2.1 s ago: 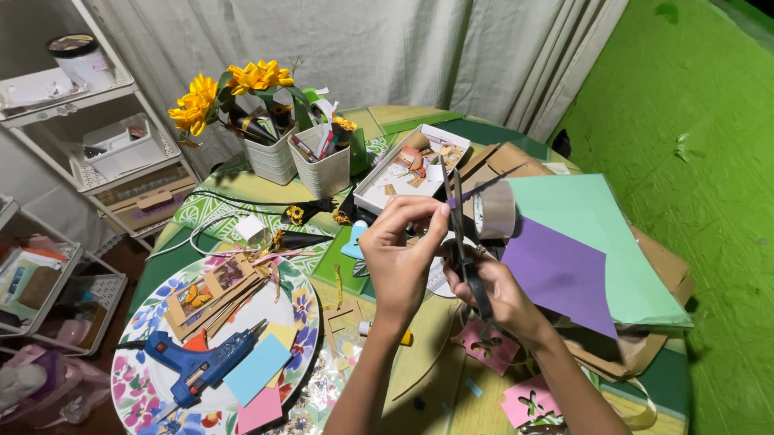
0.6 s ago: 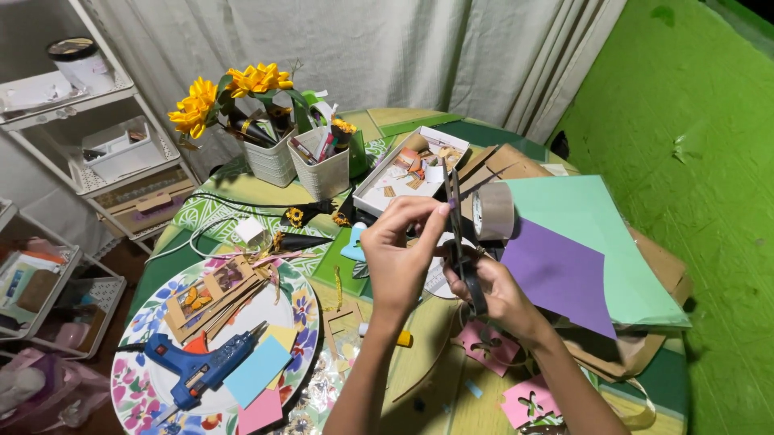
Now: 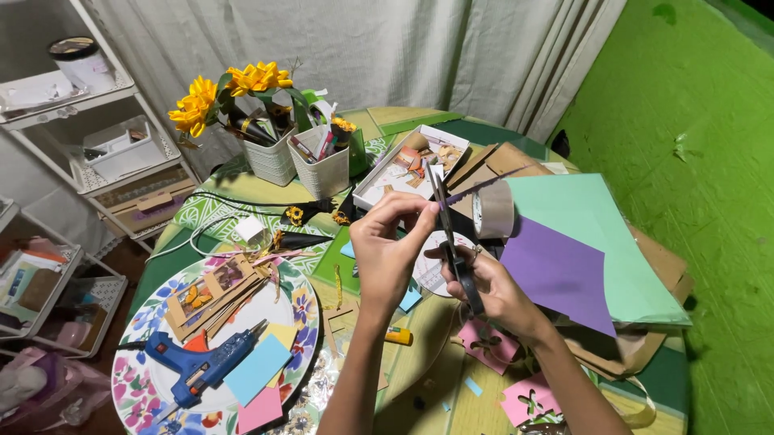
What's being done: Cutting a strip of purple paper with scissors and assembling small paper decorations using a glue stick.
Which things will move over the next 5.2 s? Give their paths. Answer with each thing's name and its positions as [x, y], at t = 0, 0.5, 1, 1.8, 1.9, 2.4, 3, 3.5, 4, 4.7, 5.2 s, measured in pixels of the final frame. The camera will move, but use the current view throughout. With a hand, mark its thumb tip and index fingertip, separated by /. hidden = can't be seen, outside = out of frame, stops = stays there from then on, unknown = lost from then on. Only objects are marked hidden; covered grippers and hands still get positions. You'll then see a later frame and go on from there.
black-handled scissors: [452, 242] [454, 243] [455, 244] [474, 282] [474, 281] [475, 273] [449, 285] [435, 319] stops
thin purple paper strip: [481, 185] [467, 191] [461, 204] [454, 222] [454, 222] [444, 214] [420, 203] [403, 214] [433, 246] [408, 258] [408, 263]
left hand: [439, 207]/[437, 205] [443, 206]/[441, 205] [446, 203]/[445, 205] [453, 240]/[446, 212] [453, 242]/[450, 216] [453, 222]/[445, 202] [428, 214]/[428, 201] [409, 208]/[411, 205] [439, 243]/[436, 235] [432, 225]/[430, 215] [429, 228]/[432, 223]
right hand: [441, 280]/[441, 277] [444, 282]/[445, 283] [445, 282]/[443, 280] [482, 315]/[465, 287] [482, 317]/[465, 289] [491, 322]/[488, 291] [465, 308]/[461, 284] [443, 233]/[436, 220] [429, 211]/[427, 197] [432, 222]/[431, 214] [429, 230]/[429, 226]

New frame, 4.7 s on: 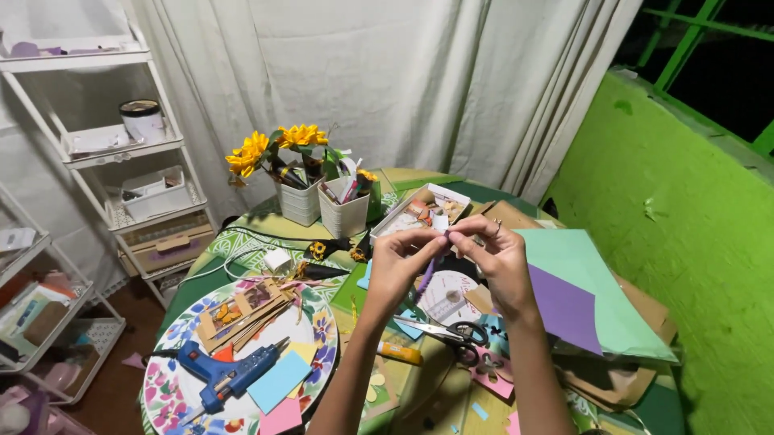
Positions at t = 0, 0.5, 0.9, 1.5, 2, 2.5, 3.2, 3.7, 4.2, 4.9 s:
thin purple paper strip: [431, 266] [431, 267] [425, 266] [428, 268] [430, 269] [433, 274] [431, 276] [438, 277] [442, 277] [431, 281]
left hand: [450, 239]/[449, 232] [448, 241]/[450, 237] [448, 245]/[449, 238] [447, 241]/[450, 240] [447, 242]/[447, 239] [441, 243]/[444, 240] [455, 248]/[453, 243] [457, 250]/[455, 247] [448, 244]/[449, 243] [447, 248]/[448, 256]
right hand: [450, 236]/[449, 231] [449, 239]/[450, 235] [449, 240]/[449, 236] [451, 240]/[449, 231] [449, 240]/[445, 235] [449, 242]/[444, 241] [453, 245]/[457, 240] [455, 240]/[459, 237] [451, 242]/[449, 242] [452, 248]/[449, 248]

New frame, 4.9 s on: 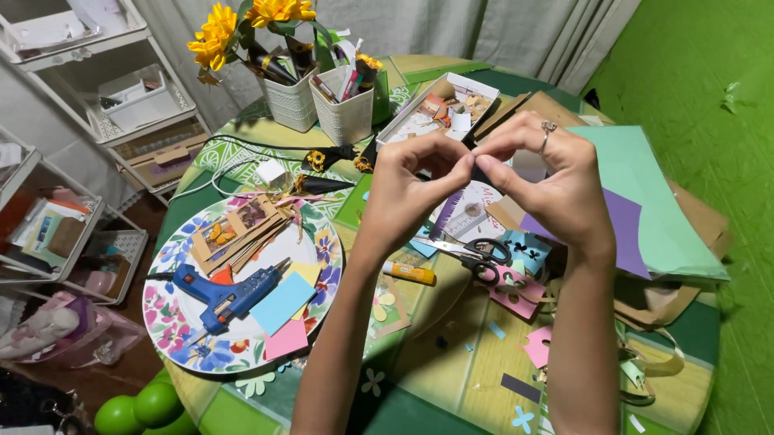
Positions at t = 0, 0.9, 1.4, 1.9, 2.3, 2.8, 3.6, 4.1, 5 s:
thin purple paper strip: [451, 203] [457, 197] [465, 194] [475, 152] [447, 192] [453, 192] [451, 193] [465, 175] [458, 197]
left hand: [474, 159]/[475, 169] [480, 167]/[482, 165] [476, 159]/[478, 155] [474, 155]/[475, 153] [475, 157]/[473, 151] [474, 155]/[474, 155] [473, 154]/[472, 153] [484, 160]/[483, 153] [481, 159]/[481, 157]
right hand: [481, 158]/[478, 158] [487, 153]/[492, 154] [478, 144]/[485, 146] [477, 148]/[481, 150] [479, 151]/[481, 147] [479, 151]/[482, 153] [498, 145]/[488, 134] [489, 156]/[490, 147] [483, 158]/[485, 153]

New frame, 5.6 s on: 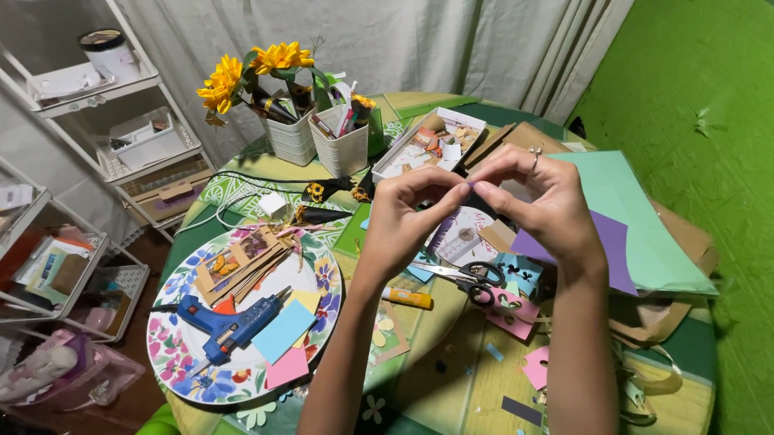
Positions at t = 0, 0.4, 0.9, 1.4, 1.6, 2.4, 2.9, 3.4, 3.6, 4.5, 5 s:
thin purple paper strip: [447, 221] [448, 217] [446, 214] [442, 213] [445, 217] [447, 219] [440, 213] [439, 213] [462, 181] [457, 176] [464, 181]
left hand: [469, 190]/[470, 187] [464, 186]/[464, 183] [458, 182]/[460, 177] [460, 181]/[461, 176] [462, 183]/[465, 179] [467, 185]/[468, 181] [451, 179]/[456, 177] [459, 181]/[461, 184] [462, 181]/[465, 186] [457, 177]/[460, 181] [462, 179]/[465, 187]
right hand: [475, 189]/[473, 181] [468, 182]/[471, 175] [462, 176]/[462, 177] [469, 174]/[468, 174] [477, 177]/[471, 168] [471, 179]/[474, 174] [465, 178]/[459, 170] [473, 177]/[467, 177] [469, 175]/[472, 179] [463, 174]/[462, 172] [474, 176]/[470, 175]

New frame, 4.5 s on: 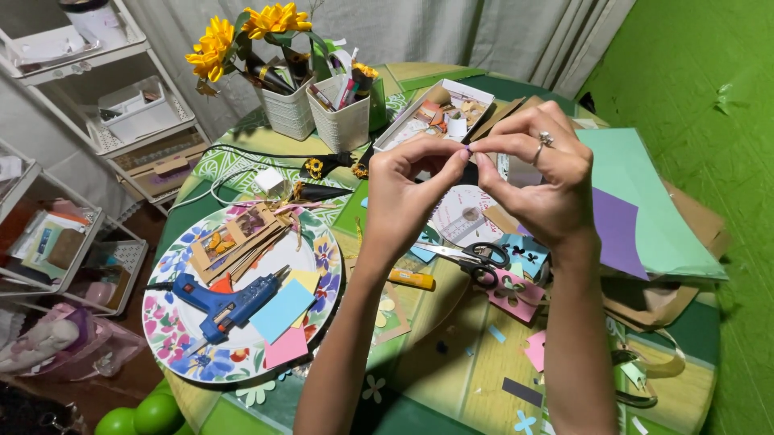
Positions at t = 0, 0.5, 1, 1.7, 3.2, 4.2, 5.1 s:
thin purple paper strip: [467, 152] [474, 157] [476, 154] [443, 192] [447, 187] [472, 147] [469, 140]
left hand: [467, 153]/[469, 158] [472, 155]/[474, 164] [476, 160]/[479, 155] [465, 151]/[467, 143] [468, 150]/[471, 145] [470, 147]/[471, 142] [468, 148]/[469, 137]
right hand: [473, 150]/[472, 148] [486, 152]/[480, 151] [483, 146]/[487, 147] [470, 142]/[470, 142] [475, 139]/[479, 137] [476, 151]/[482, 141] [476, 134]/[477, 133]

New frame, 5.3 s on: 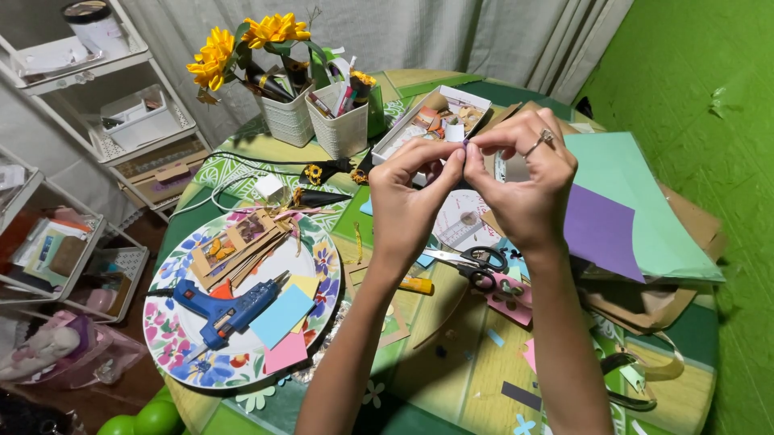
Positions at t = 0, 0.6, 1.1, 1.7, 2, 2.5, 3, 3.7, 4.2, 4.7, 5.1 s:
thin purple paper strip: [463, 145] [459, 150] [431, 173] [456, 147] [460, 150] [440, 162] [441, 167] [433, 165] [441, 166] [436, 169] [428, 168]

